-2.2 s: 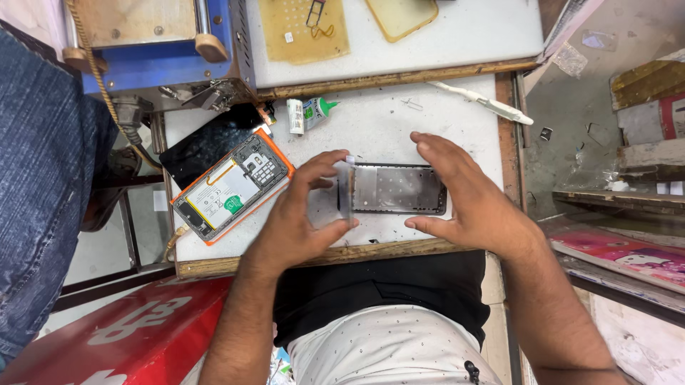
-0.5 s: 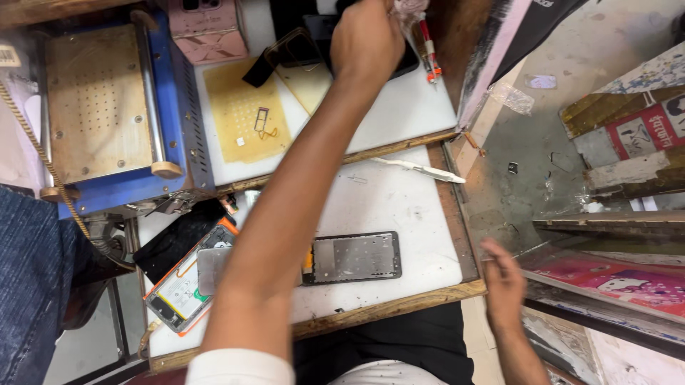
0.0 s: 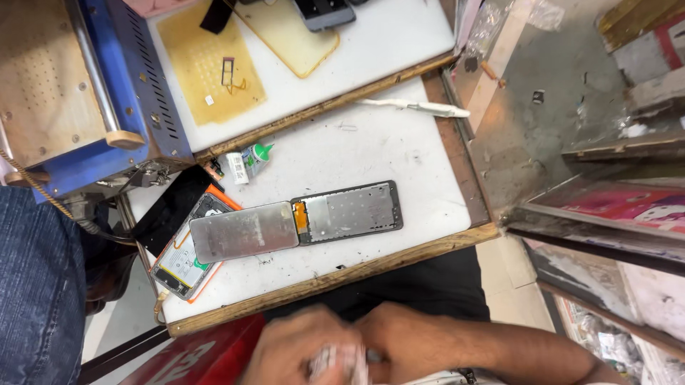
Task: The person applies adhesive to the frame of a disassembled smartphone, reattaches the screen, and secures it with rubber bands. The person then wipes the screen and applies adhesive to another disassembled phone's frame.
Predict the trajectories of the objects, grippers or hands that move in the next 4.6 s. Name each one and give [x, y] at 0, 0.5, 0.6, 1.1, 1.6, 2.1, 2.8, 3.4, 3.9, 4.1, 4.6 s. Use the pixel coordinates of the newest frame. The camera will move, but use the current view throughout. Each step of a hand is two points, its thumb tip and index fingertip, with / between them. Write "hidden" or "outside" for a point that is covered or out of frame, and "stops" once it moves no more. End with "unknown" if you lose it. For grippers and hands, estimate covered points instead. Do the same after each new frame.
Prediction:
pink and white patterned cloth: [338, 364] [391, 241] [392, 241] [389, 248] [377, 264] [376, 267] [384, 243] outside outside outside hidden
white glue tube with green nozzle: [247, 163] [247, 163] [247, 163] [247, 163] [247, 163] [247, 163] [247, 163] [247, 163] [247, 163] [247, 163] [271, 251]
left hand: [356, 335]/[359, 319] [389, 224]/[393, 204] [388, 229]/[393, 206] [387, 223]/[391, 208] [385, 218]/[391, 205] [384, 220]/[389, 205] [374, 210]/[371, 199] [384, 172]/[372, 125] [251, 255]/[248, 253] [236, 181]/[218, 184] [262, 253]/[243, 237]
right hand: [354, 380]/[338, 361] [436, 210]/[424, 196] [427, 203]/[415, 189] [388, 184]/[392, 177] [437, 140]/[438, 155] [427, 143]/[429, 145] [391, 251]/[374, 204] [407, 26]/outside outside [428, 3]/[425, 15] [464, 185]/[458, 196]

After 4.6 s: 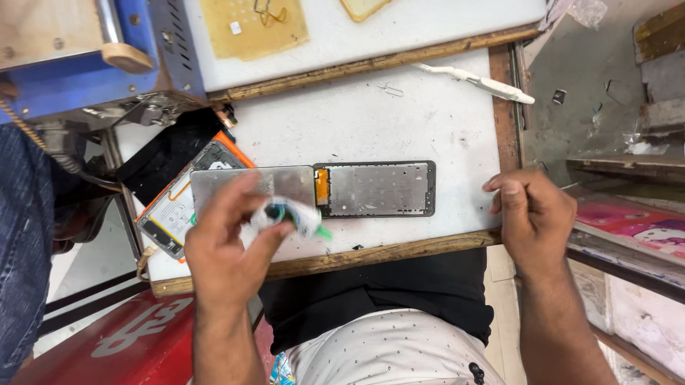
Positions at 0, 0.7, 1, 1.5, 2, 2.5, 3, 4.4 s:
white glue tube with green nozzle: [291, 217] [387, 199] [398, 182] [411, 174] [414, 176] [417, 175] [416, 172] [398, 167]
left hand: [279, 218]/[260, 198] [393, 209]/[386, 174] [400, 188]/[397, 167] [394, 187]/[405, 161] [395, 184]/[411, 162] [389, 182]/[412, 162] [385, 180]/[410, 158] [373, 179]/[388, 155]
right hand: [511, 174]/[498, 185] [427, 215]/[446, 175] [415, 223]/[438, 175] [413, 223]/[438, 175] [414, 223]/[438, 176] [413, 223]/[438, 176] [412, 223]/[437, 175] [409, 231]/[413, 200]

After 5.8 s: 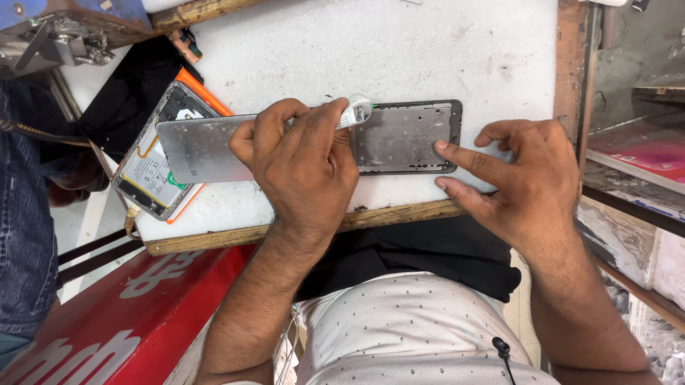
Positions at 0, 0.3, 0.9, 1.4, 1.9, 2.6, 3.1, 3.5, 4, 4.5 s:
white glue tube with green nozzle: [354, 111] [331, 114] [311, 112] [436, 155] [442, 161] [438, 175] [436, 171] [437, 170] [433, 171] [409, 172]
left hand: [331, 123]/[338, 98] [310, 127]/[315, 101] [289, 123]/[293, 97] [428, 162]/[430, 142] [434, 165]/[433, 147] [425, 177]/[430, 161] [424, 173]/[428, 159] [422, 172]/[428, 159] [409, 177]/[423, 159] [381, 181]/[398, 161]
right hand: [436, 186]/[444, 147] [437, 185]/[445, 147] [440, 186]/[450, 144] [449, 191]/[488, 115] [444, 187]/[468, 129] [461, 176]/[451, 140] [471, 175]/[451, 139] stops

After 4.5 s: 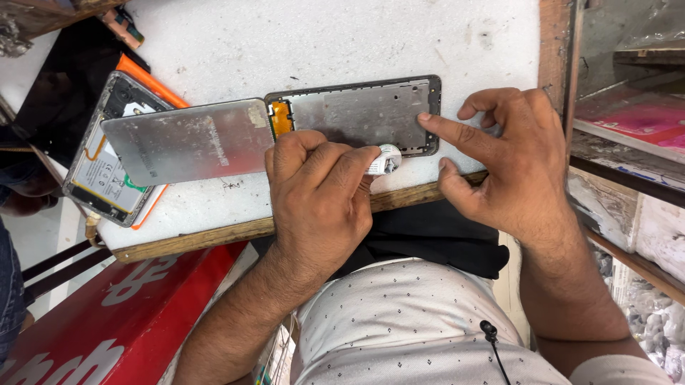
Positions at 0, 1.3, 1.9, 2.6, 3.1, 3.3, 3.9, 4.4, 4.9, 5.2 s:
white glue tube with green nozzle: [384, 160] [378, 160] [367, 162] [367, 162] [366, 162] [369, 163] [363, 164] [360, 164] [357, 167] [351, 167]
left hand: [356, 172]/[372, 150] [349, 171]/[366, 150] [335, 177]/[353, 153] [347, 173]/[353, 154] [338, 176]/[350, 153] [342, 174]/[355, 151] [333, 179]/[346, 152] [333, 176]/[347, 155] [327, 181]/[342, 156] [320, 182]/[335, 158]
right hand: [447, 157]/[427, 122] [445, 157]/[428, 121] [431, 157]/[432, 119] [437, 162]/[433, 119] [434, 158]/[436, 116] [437, 160]/[439, 118] [438, 161]/[439, 117] [440, 163]/[439, 119] stops

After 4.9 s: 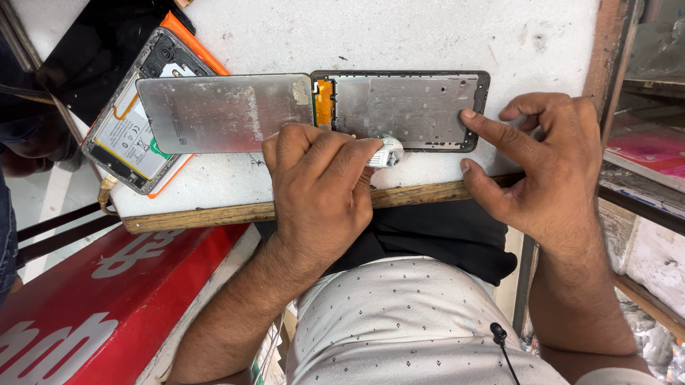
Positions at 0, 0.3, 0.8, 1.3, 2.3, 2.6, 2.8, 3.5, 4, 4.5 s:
phone screen panel with silver back: [225, 113] [225, 113] [225, 113] [225, 113] [225, 113] [225, 113] [226, 108] [424, 115] [447, 113] [453, 110]
black phone frame with metal plate: [400, 110] [400, 110] [400, 110] [400, 110] [400, 110] [400, 110] [400, 110] [324, 107] [332, 102] [337, 99]
white glue tube with green nozzle: [386, 153] [380, 153] [358, 152] [338, 153] [256, 188] [205, 220] [190, 223] [258, 96] [316, 59] [321, 57]
left hand: [353, 165]/[373, 140] [345, 165]/[366, 141] [328, 166]/[346, 141] [309, 166]/[324, 142] [262, 196]/[247, 175] [208, 232]/[201, 203] [199, 237]/[194, 209] [265, 107]/[236, 85] [304, 72]/[295, 52] [304, 73]/[300, 51]
right hand: [467, 158]/[474, 114] [467, 159]/[476, 115] [467, 159]/[477, 116] [467, 158]/[480, 114] [467, 155]/[479, 117] [305, 167]/[242, 102] [274, 140]/[168, 75] [363, 154]/[446, 0] [386, 147]/[484, 5] [389, 144]/[479, 16]

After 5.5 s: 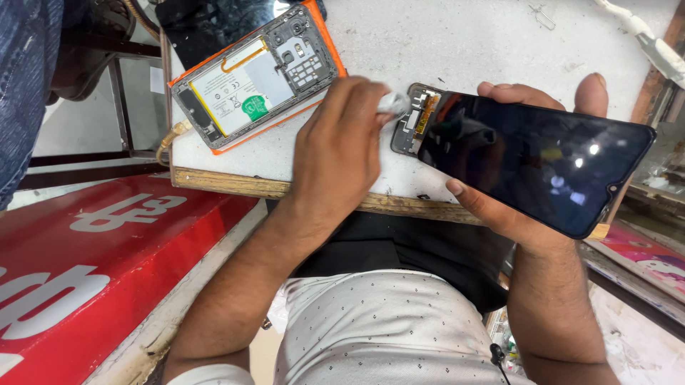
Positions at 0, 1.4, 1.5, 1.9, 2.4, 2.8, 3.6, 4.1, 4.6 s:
phone screen panel with silver back: [537, 160] [546, 168] [547, 168] [546, 169] [540, 168] [540, 170] [543, 173] [542, 176] [539, 178]
white glue tube with green nozzle: [393, 104] [381, 148] [383, 149] [384, 150] [379, 147] [379, 143] [384, 133] [388, 125] [389, 115]
left hand: [384, 115]/[382, 93] [363, 153]/[373, 136] [363, 155]/[373, 137] [364, 154]/[373, 137] [352, 154]/[369, 136] [351, 151]/[371, 131] [356, 141]/[377, 120] [358, 130]/[378, 112] [355, 121]/[378, 101]
right hand: [453, 178]/[589, 87] [455, 180]/[599, 90] [455, 179]/[599, 90] [457, 181]/[596, 85] [456, 181]/[589, 89] [450, 180]/[585, 89] [449, 184]/[595, 87] [448, 187]/[587, 88] [445, 193]/[590, 91]

